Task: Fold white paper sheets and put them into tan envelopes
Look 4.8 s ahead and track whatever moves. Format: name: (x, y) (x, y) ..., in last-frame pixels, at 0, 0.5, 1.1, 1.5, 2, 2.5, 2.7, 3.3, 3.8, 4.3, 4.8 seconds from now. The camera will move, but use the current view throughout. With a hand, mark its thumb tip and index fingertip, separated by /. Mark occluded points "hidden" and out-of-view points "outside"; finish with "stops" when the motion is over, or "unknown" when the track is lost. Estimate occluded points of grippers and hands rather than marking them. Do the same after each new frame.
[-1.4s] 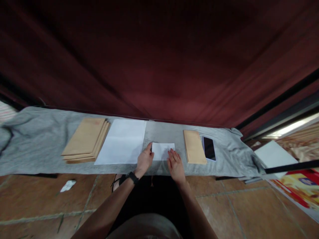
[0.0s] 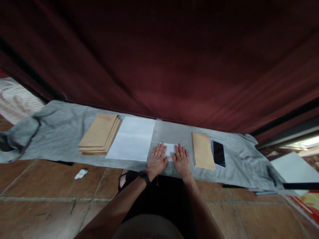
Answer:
left hand: (168, 158)/(166, 148) (166, 163)/(167, 153) (168, 175)/(168, 165) (167, 175)/(169, 162) (169, 177)/(168, 161) (171, 177)/(170, 162) (172, 178)/(170, 162) (173, 175)/(171, 161) (171, 169)/(172, 157) (171, 171)/(170, 156) (173, 158)/(172, 147)
right hand: (173, 155)/(176, 147) (174, 156)/(178, 148) (157, 152)/(156, 145) (170, 150)/(170, 143) (175, 148)/(175, 145) (177, 146)/(176, 146) (178, 147)/(176, 146) (179, 148)/(178, 143) (173, 165)/(172, 156) (175, 168)/(176, 157) (175, 168)/(177, 157)

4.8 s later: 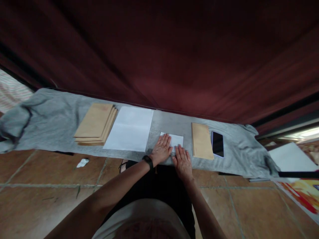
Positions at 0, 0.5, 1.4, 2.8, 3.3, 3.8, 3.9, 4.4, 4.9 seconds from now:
left hand: (171, 148)/(171, 138) (170, 148)/(172, 137) (167, 146)/(166, 135) (167, 147)/(166, 137) (165, 150)/(168, 143) (164, 152)/(171, 145) (164, 152)/(170, 146) (162, 150)/(168, 147) (164, 136)/(162, 139)
right hand: (174, 158)/(176, 148) (172, 149)/(173, 141) (175, 147)/(178, 139) (174, 154)/(177, 145) (175, 153)/(176, 145) (174, 153)/(177, 145) (174, 153)/(176, 145) (180, 151)/(176, 145) (184, 139)/(183, 143)

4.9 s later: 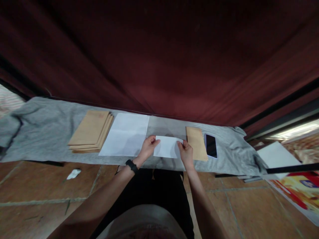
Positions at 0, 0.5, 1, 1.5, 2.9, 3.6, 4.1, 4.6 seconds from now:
left hand: (159, 141)/(158, 143) (159, 141)/(157, 134) (157, 145)/(159, 138) (157, 145)/(160, 140) (165, 151)/(166, 142) (164, 152)/(166, 142) (166, 153)/(164, 142) (161, 152)/(160, 141)
right hand: (179, 142)/(178, 146) (176, 145)/(177, 145) (176, 143)/(178, 140) (166, 152)/(167, 144) (170, 152)/(173, 144) (166, 150)/(168, 143) (170, 151)/(173, 143) (172, 150)/(175, 142)

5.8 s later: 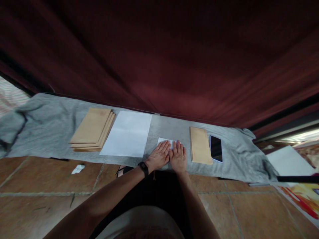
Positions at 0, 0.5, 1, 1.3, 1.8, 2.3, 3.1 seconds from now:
folded white paper sheet: (169, 147) (169, 148) (169, 147) (169, 147) (169, 148) (169, 148) (169, 136)
left hand: (169, 156)/(171, 146) (169, 156)/(170, 145) (169, 157)/(170, 146) (168, 156)/(170, 146) (169, 156)/(170, 145) (164, 154)/(162, 143) unknown
right hand: (170, 151)/(174, 142) (172, 152)/(176, 144) (173, 153)/(178, 144) (176, 154)/(178, 145) (172, 155)/(173, 146) (175, 155)/(179, 146) (180, 140)/(177, 140)

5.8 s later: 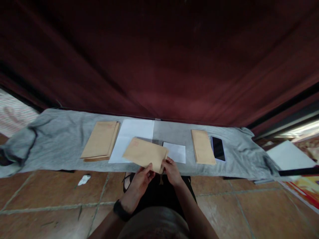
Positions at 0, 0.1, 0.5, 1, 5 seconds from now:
tan envelope: (145, 154) (146, 154) (151, 158) (153, 160) (159, 174)
right hand: (160, 160)/(158, 159) (162, 160)/(160, 157) (168, 163)/(165, 158) (172, 162)/(173, 159) unknown

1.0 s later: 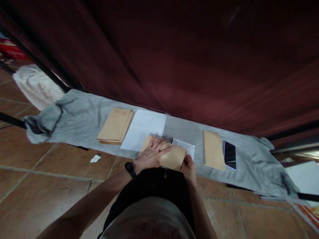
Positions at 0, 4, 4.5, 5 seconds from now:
tan envelope: (163, 153) (169, 168) (167, 158) (169, 156)
left hand: (162, 164)/(172, 147) (158, 173)/(176, 166) (161, 163)/(175, 151) (166, 167)/(180, 151)

